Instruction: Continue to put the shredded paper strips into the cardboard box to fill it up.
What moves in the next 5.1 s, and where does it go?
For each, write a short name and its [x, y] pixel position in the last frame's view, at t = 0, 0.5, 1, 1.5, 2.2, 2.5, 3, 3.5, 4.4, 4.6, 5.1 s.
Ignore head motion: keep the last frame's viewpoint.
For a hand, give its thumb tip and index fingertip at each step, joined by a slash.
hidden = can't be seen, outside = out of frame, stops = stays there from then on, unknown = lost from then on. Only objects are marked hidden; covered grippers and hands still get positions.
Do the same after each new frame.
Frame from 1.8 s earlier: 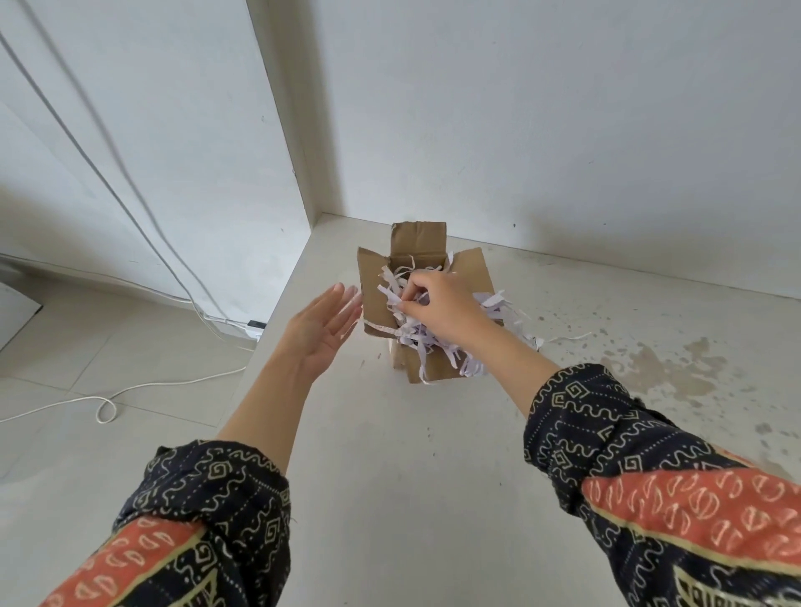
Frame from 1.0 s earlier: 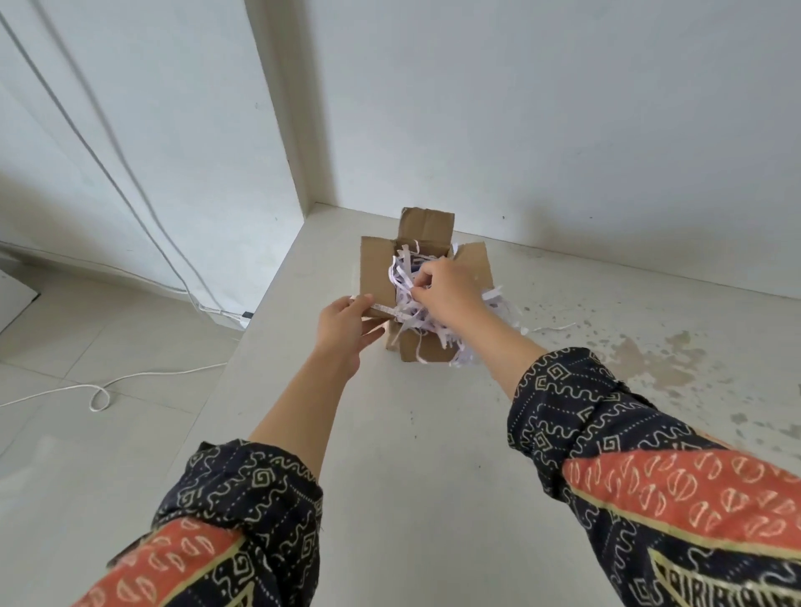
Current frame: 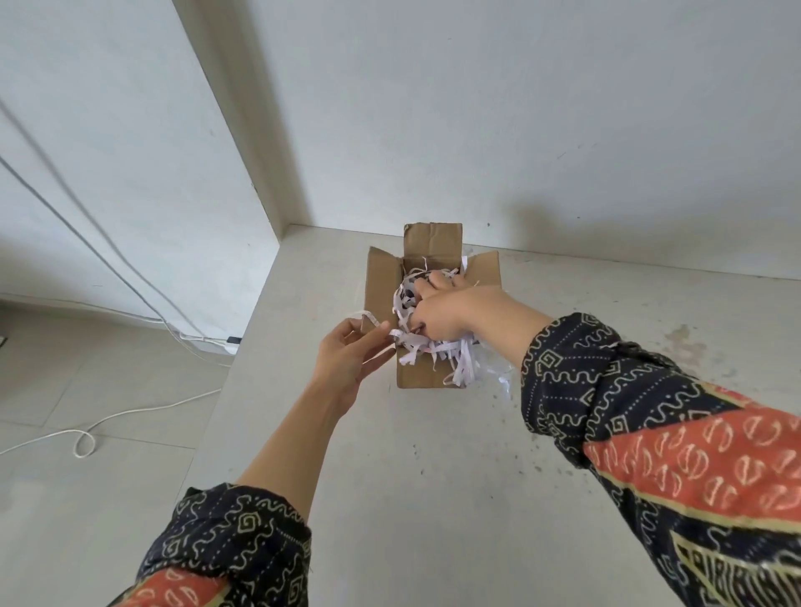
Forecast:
small brown cardboard box: [432, 310] [441, 313] [438, 310] [444, 310] stops
bunch of shredded white paper strips: [433, 323] [448, 323] [431, 304] [432, 305] [433, 308] [444, 304] [445, 301] [450, 300] stops
right hand: [439, 322]/[408, 313] [456, 363]/[431, 320] [456, 270]/[446, 261] [432, 276]/[439, 269] [451, 324]/[440, 284] [447, 292]/[442, 256] [463, 319]/[461, 326] [462, 357]/[474, 356] [449, 340]/[462, 355] [460, 346]/[474, 362] [451, 325]/[470, 320]

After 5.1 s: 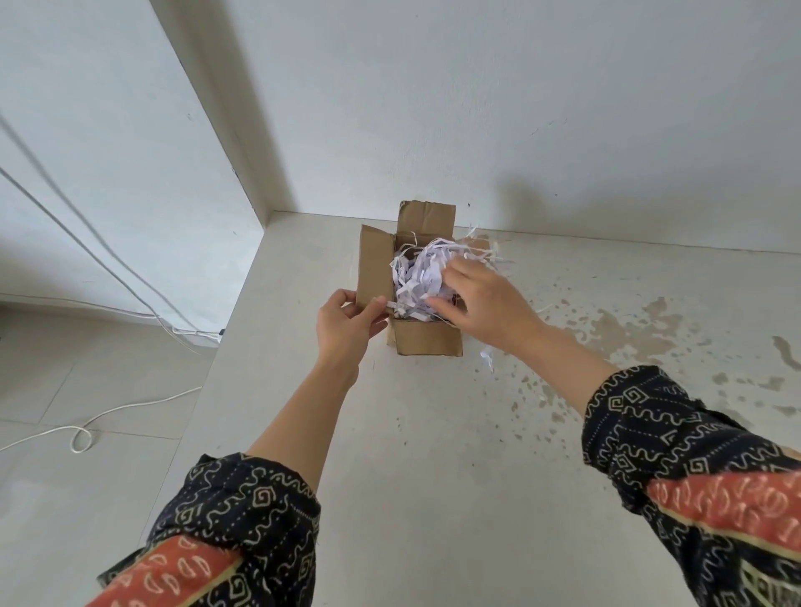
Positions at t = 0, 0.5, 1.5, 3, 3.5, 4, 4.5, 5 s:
right hand: [428, 298]/[447, 294] [415, 320]/[438, 322] [397, 250]/[404, 259] [416, 260]/[415, 261] [426, 257]/[445, 231] [421, 265]/[418, 264] [431, 257]/[430, 262] [424, 300]/[430, 310]

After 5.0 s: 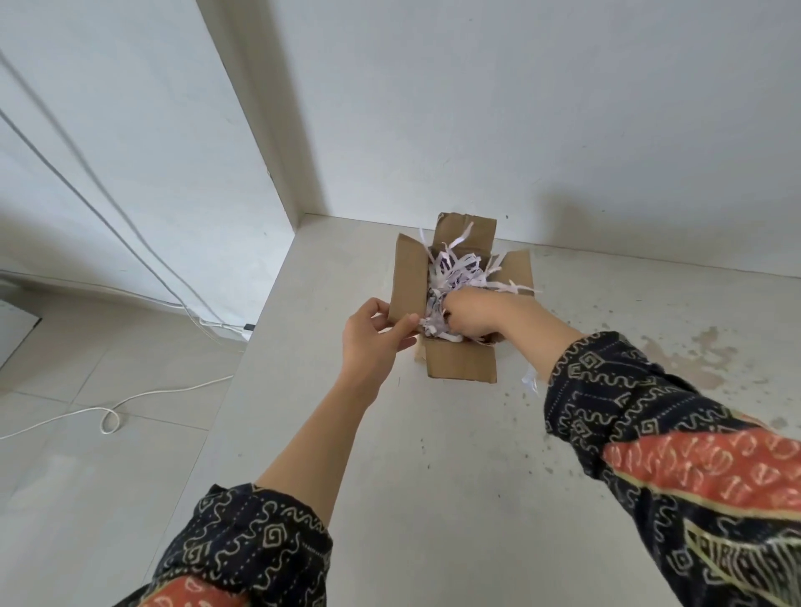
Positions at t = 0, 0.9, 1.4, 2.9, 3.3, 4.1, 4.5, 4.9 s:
loose white paper strip: [529, 380] [529, 380] [529, 380] [500, 240] hidden hidden hidden hidden
left hand: [416, 316]/[400, 322] [408, 316]/[394, 321] [415, 314]/[404, 322] [411, 315]/[400, 323] [410, 318]/[408, 311] [435, 302]/[441, 302] [438, 321]/[434, 325] [428, 320]/[420, 333]
right hand: [457, 318]/[463, 329] [464, 280]/[464, 286] [580, 328]/[568, 322] [496, 235]/[497, 229] [460, 285]/[457, 303] [466, 339]/[453, 304] [466, 321]/[451, 289] [454, 326]/[452, 332]

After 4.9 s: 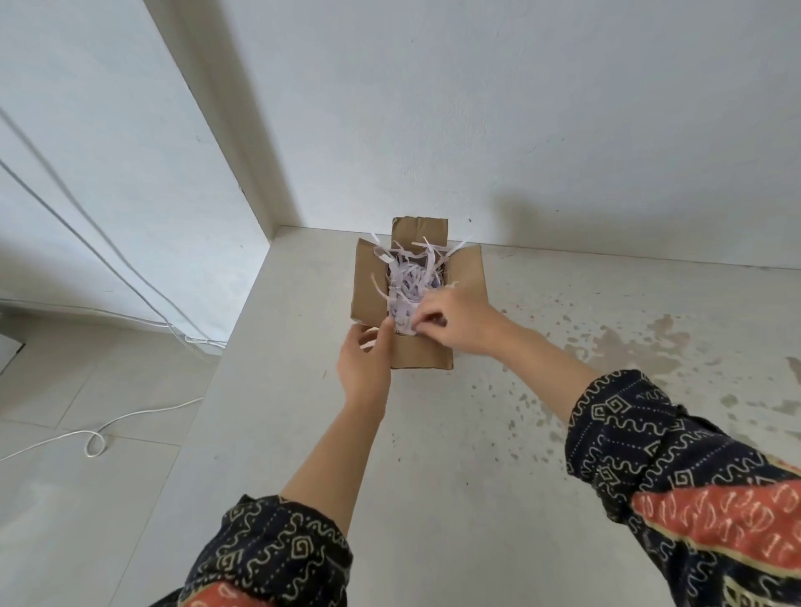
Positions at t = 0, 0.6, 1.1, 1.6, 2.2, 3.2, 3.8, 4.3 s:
bunch of shredded white paper strips: [414, 288] [415, 292] [417, 287] [411, 301] [408, 298] [410, 303] [408, 296] [413, 296]
right hand: [414, 321]/[414, 327] [466, 239]/[472, 231] [454, 216]/[447, 211] [396, 281]/[389, 273] [402, 273]/[406, 268] [388, 291]/[391, 259] [396, 308]/[392, 257] [432, 320]/[437, 288]

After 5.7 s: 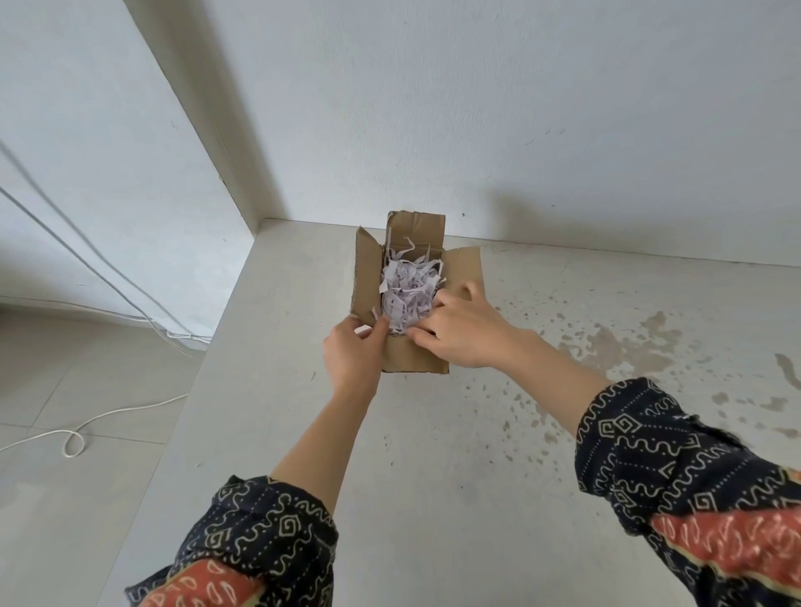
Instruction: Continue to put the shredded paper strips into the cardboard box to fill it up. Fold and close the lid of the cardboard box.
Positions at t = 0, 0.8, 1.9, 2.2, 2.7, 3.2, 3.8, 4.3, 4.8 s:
bunch of shredded white paper strips: [411, 290] [397, 297] [404, 275] [404, 275] [392, 279] [396, 279] [384, 284] [399, 283] [399, 283]
right hand: [409, 324]/[414, 337] [398, 290]/[382, 266] [407, 307]/[406, 299] [402, 308]/[384, 291] [384, 301]/[385, 276] [406, 251]/[393, 235] [384, 276]/[391, 281] [423, 244]/[424, 195] [403, 312]/[401, 262]

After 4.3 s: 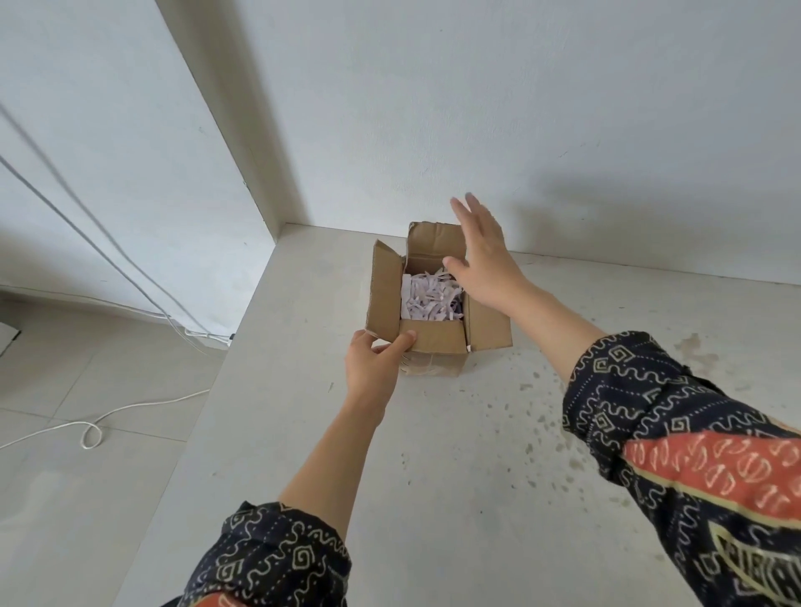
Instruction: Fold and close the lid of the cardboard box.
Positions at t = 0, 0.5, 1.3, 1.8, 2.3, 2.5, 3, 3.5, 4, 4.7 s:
left hand: [412, 333]/[399, 335] [412, 333]/[396, 341] [417, 333]/[407, 338] [415, 333]/[404, 345] [416, 332]/[403, 346] [413, 333]/[398, 348] [410, 333]/[399, 354] [423, 336]/[412, 288] [430, 339]/[424, 296] [430, 326]/[419, 294]
right hand: [449, 257]/[452, 206] [426, 327]/[425, 274] [463, 315]/[439, 275] [434, 317]/[442, 269] [463, 253]/[473, 222] [436, 264]/[440, 269] [446, 299]/[442, 268] [440, 309]/[465, 286] [448, 317]/[464, 297] [431, 305]/[464, 302]

